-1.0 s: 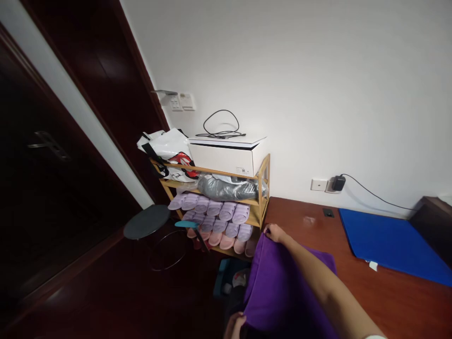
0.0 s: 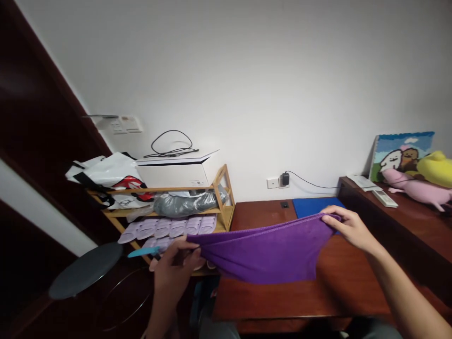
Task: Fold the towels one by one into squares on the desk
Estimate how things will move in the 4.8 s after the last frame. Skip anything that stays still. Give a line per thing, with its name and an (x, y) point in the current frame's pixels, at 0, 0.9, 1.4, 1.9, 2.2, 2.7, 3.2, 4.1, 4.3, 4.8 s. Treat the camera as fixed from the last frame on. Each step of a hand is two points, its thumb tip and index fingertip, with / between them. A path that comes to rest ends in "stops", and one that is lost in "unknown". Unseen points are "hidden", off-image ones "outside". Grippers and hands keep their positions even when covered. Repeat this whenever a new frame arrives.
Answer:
purple towel: (265, 252) (271, 259) (273, 268) stops
left hand: (198, 249)/(193, 249) (246, 248)/(246, 246) (242, 298)/(243, 281) (252, 285)/(248, 269) (261, 255)/(260, 245) (253, 244)/(249, 234) (257, 241)/(255, 232) (257, 246)/(255, 236) (255, 245)/(253, 236) (255, 240)/(253, 231)
right hand: (321, 217)/(317, 218) (298, 238)/(296, 234) (303, 291)/(301, 272) (304, 292)/(303, 274) (281, 250)/(282, 240) (293, 243)/(296, 234) (284, 237)/(287, 228) (288, 242)/(290, 233) (291, 241)/(293, 232) (281, 235)/(283, 226)

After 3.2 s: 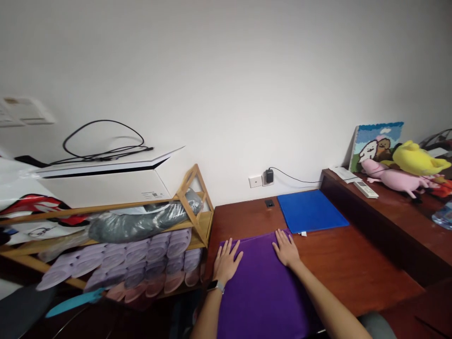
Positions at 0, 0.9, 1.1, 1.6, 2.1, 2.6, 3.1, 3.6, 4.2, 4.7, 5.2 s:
left hand: (242, 253)/(240, 241) (242, 259)/(239, 246) (241, 258)/(238, 247) (240, 252)/(236, 240) (245, 258)/(244, 244) (233, 279)/(229, 264) (242, 290)/(237, 272) (259, 302)/(258, 282) (254, 309)/(252, 287) (239, 314)/(235, 291) (261, 308)/(261, 286)
right hand: (272, 244)/(274, 232) (277, 249)/(278, 237) (280, 247)/(281, 235) (269, 241)/(270, 230) (270, 251)/(270, 238) (287, 261)/(289, 248) (283, 276)/(284, 259) (267, 298)/(266, 276) (275, 298)/(276, 275) (288, 295)/(289, 274) (268, 304)/(266, 281)

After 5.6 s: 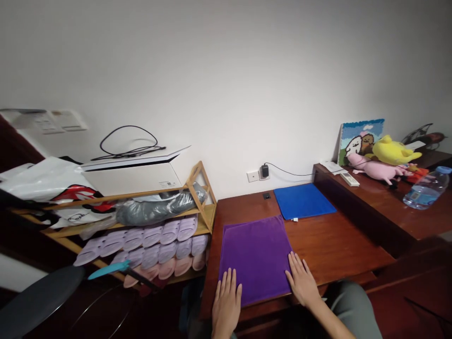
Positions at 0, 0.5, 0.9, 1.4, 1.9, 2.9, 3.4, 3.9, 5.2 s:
left hand: (238, 287)/(235, 269) (250, 279)/(250, 264) (234, 285)/(231, 269) (239, 266)/(236, 253) (251, 255)/(250, 243) (237, 255)/(234, 244) (249, 243)/(247, 233) (244, 237)/(244, 227) (219, 253)/(218, 245)
right hand: (284, 271)/(287, 255) (263, 269)/(264, 254) (282, 264)/(285, 249) (276, 256)/(279, 244) (260, 251)/(260, 239) (274, 244)/(277, 233) (259, 240)/(260, 230) (254, 230)/(256, 222) (293, 238)/(293, 230)

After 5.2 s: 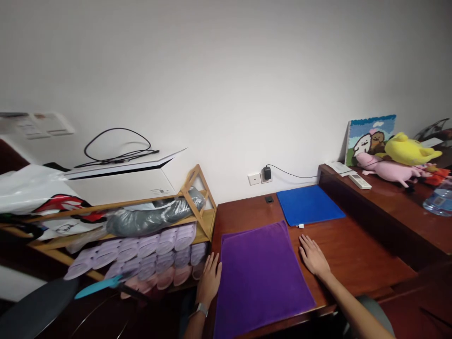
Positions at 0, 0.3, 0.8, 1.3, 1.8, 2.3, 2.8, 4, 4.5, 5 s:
left hand: (220, 264)/(219, 255) (219, 264)/(219, 255) (219, 264)/(218, 255) (219, 265)/(219, 255) (218, 264)/(219, 255) (248, 271)/(247, 256) (248, 277)/(245, 260) (237, 292)/(233, 275) (260, 275)/(258, 260) (238, 278)/(232, 263)
right hand: (300, 247)/(299, 237) (301, 248)/(300, 238) (286, 230)/(282, 222) (285, 226)/(283, 219) (289, 260)/(288, 246) (289, 261)/(286, 248) (278, 269)/(276, 253) (285, 279)/(287, 261) (264, 272)/(265, 256) (282, 264)/(287, 249)

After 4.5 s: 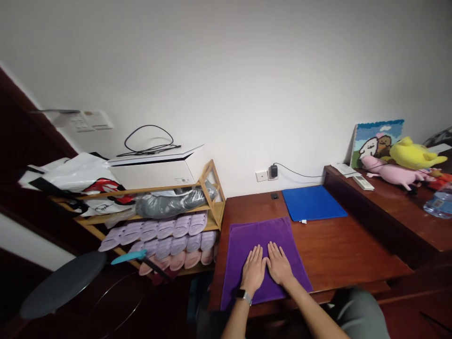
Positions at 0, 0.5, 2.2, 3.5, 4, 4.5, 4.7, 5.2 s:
purple towel: (264, 257) (264, 257) (264, 257) (276, 255) (322, 265) (317, 171) (315, 173) (311, 200)
left hand: (262, 259)/(261, 247) (243, 261)/(238, 248) (247, 232)/(244, 225) (228, 275)/(229, 274) (265, 227)/(262, 226) (291, 155)/(287, 158) (293, 177)/(292, 177) (293, 216)/(295, 216)
right hand: (267, 257)/(268, 244) (284, 252)/(289, 241) (269, 229)/(271, 221) (337, 263)/(328, 256) (406, 226)/(396, 219) (361, 150)/(357, 151) (355, 171)/(351, 171) (344, 212)/(340, 210)

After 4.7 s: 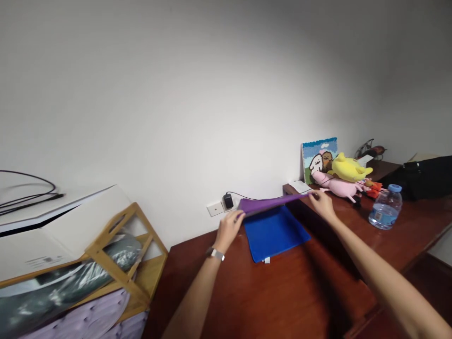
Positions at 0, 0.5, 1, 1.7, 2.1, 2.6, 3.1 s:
purple towel: (272, 202) (277, 230) (276, 231) (284, 289) stops
blue towel: (275, 233) (275, 233) (248, 236) (237, 281) (241, 311) stops
left hand: (244, 216)/(245, 214) (258, 260)/(260, 259) (256, 259)/(259, 257) (267, 289)/(270, 290) (234, 259)/(235, 253) (250, 270)/(251, 259) (235, 267)/(237, 260)
right hand: (309, 196)/(306, 194) (311, 238)/(307, 236) (307, 242)/(299, 239) (298, 268)/(290, 262) (291, 236)/(289, 230) (291, 257)/(288, 247) (292, 260)/(291, 250)

